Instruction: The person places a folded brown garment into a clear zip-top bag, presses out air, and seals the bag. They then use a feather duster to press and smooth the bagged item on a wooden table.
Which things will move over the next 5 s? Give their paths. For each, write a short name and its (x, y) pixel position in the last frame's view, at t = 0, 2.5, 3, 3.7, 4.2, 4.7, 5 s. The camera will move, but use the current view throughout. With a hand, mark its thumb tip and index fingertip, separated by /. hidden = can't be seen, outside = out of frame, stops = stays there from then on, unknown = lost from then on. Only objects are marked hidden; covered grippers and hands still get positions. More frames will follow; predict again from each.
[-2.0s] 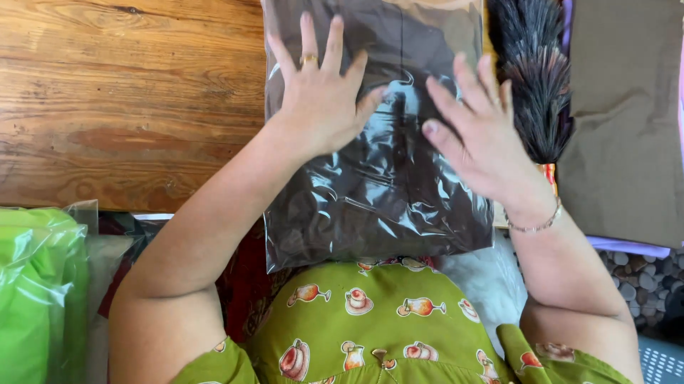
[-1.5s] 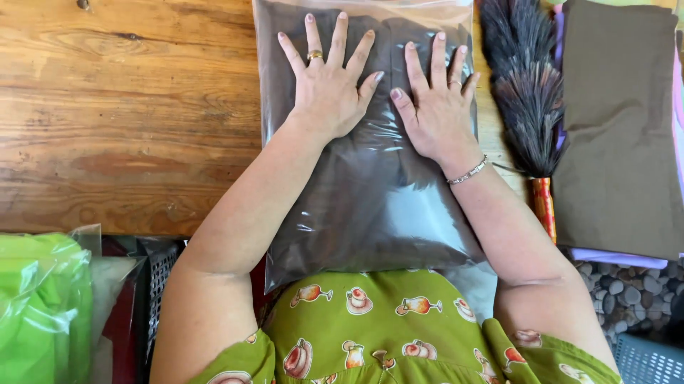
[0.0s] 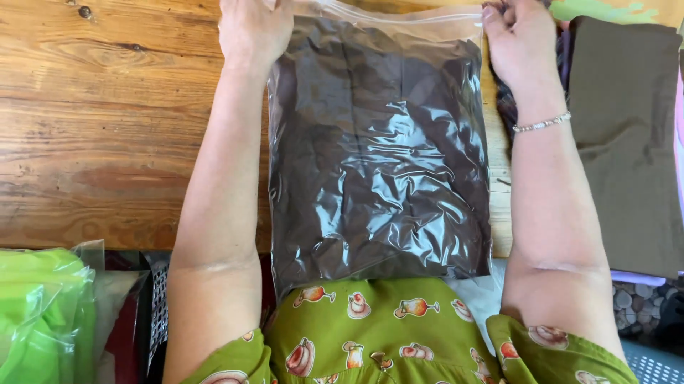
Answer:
clear zip bag with brown garment: (378, 144) (370, 135) (378, 128) (370, 143) stops
right hand: (486, 14)/(492, 23) (292, 99)/(306, 46) (310, 112)/(318, 74) (334, 72)/(339, 23) (382, 100)/(399, 53) (388, 93)/(398, 52) (398, 86)/(410, 49)

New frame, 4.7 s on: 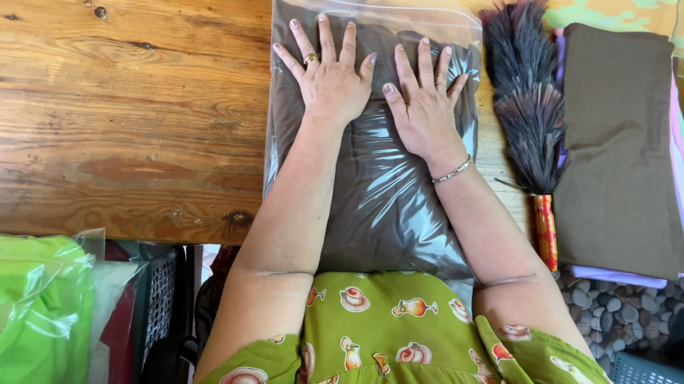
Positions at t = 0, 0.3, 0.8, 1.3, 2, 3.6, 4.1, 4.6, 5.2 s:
feather duster with orange handle: (529, 130) (529, 130) (529, 130) (552, 104) (538, 101) (516, 156) (425, 167) (403, 173) (531, 130)
left hand: (373, 53)/(350, 21) (375, 54)/(349, 21) (395, 64)/(351, 21) (396, 65)/(351, 21) (395, 73)/(355, 24) (301, 38)/(319, 26) unknown
right hand: (389, 85)/(399, 46) (399, 77)/(411, 44) (441, 71)/(461, 41) (560, 90)/(561, 60) (522, 77)/(520, 39) (567, 90)/(555, 111) (430, 155)/(426, 139) (407, 162)/(405, 139) (537, 114)/(534, 103)

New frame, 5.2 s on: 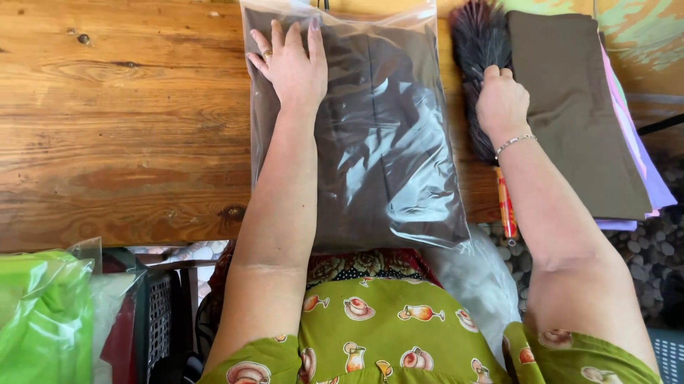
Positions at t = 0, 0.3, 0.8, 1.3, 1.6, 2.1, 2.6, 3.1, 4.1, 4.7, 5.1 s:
clear zip bag with brown garment: (351, 126) (353, 129) (343, 147) (334, 136) (265, 117) (241, 124) (255, 131) (257, 131) (260, 124) (255, 127) (253, 127)
left hand: (312, 28)/(307, 29) (315, 16)/(298, 6) (367, 137)/(331, 87) (400, 154)/(353, 119) (245, 129)/(246, 103) (346, 99)/(306, 65) (359, 103)/(327, 56) (362, 114)/(329, 62) (371, 87)/(348, 43) (371, 95)/(349, 48) (375, 94)/(348, 46)
right hand: (493, 96)/(489, 87) (473, 64)/(483, 46) (415, 89)/(430, 105) (432, 93)/(439, 98) (382, 190)/(378, 205) (383, 125)/(384, 136) (389, 101)/(395, 110) (390, 114)/(388, 123) (391, 111)/(396, 125) (378, 109)/(378, 85) (483, 149)/(506, 119)

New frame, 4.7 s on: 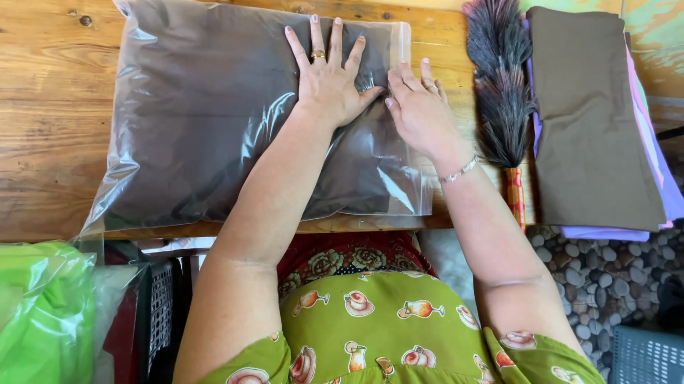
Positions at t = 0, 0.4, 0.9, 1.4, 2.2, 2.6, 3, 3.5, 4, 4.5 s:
clear zip bag with brown garment: (262, 117) (260, 117) (259, 116) (260, 117) (261, 117) (265, 114) (262, 158) (290, 125) (309, 122) (313, 117)
feather duster with orange handle: (503, 109) (508, 115) (419, 129) (429, 130) (470, 138) (455, 131) (325, 163) (443, 116) (335, 128) (306, 105)
left hand: (384, 87)/(362, 36) (389, 86)/(361, 34) (381, 84)/(359, 40) (378, 90)/(362, 40) (344, 38)/(345, 6) (340, 56)/(320, 30) (368, 161)/(344, 127) (401, 70)/(383, 61) (342, 129)/(321, 87) (336, 110)/(300, 74)
right hand: (390, 102)/(391, 77) (496, 148)/(523, 117) (440, 162)/(437, 125) (456, 174)/(446, 130) (473, 168)/(475, 125) (463, 157)/(462, 122) (393, 163)/(360, 147) (469, 116)/(448, 83) (406, 144)/(370, 126) (371, 115)/(338, 101)

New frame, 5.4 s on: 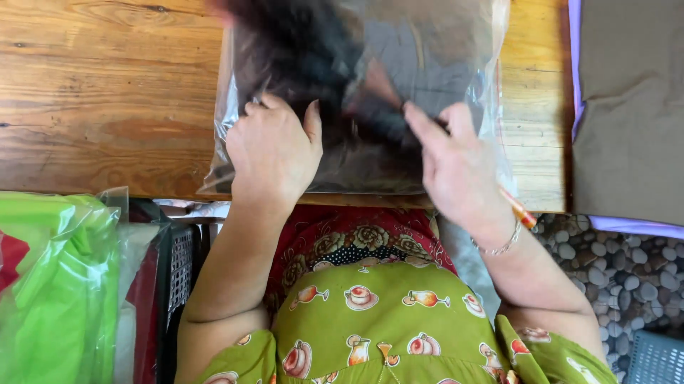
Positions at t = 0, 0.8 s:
clear zip bag with brown garment: (361, 91) (307, 85)
feather duster with orange handle: (379, 101) (553, 84)
left hand: (317, 112)/(265, 92) (266, 107)/(226, 61)
right hand: (433, 137)/(409, 108) (534, 88)/(561, 61)

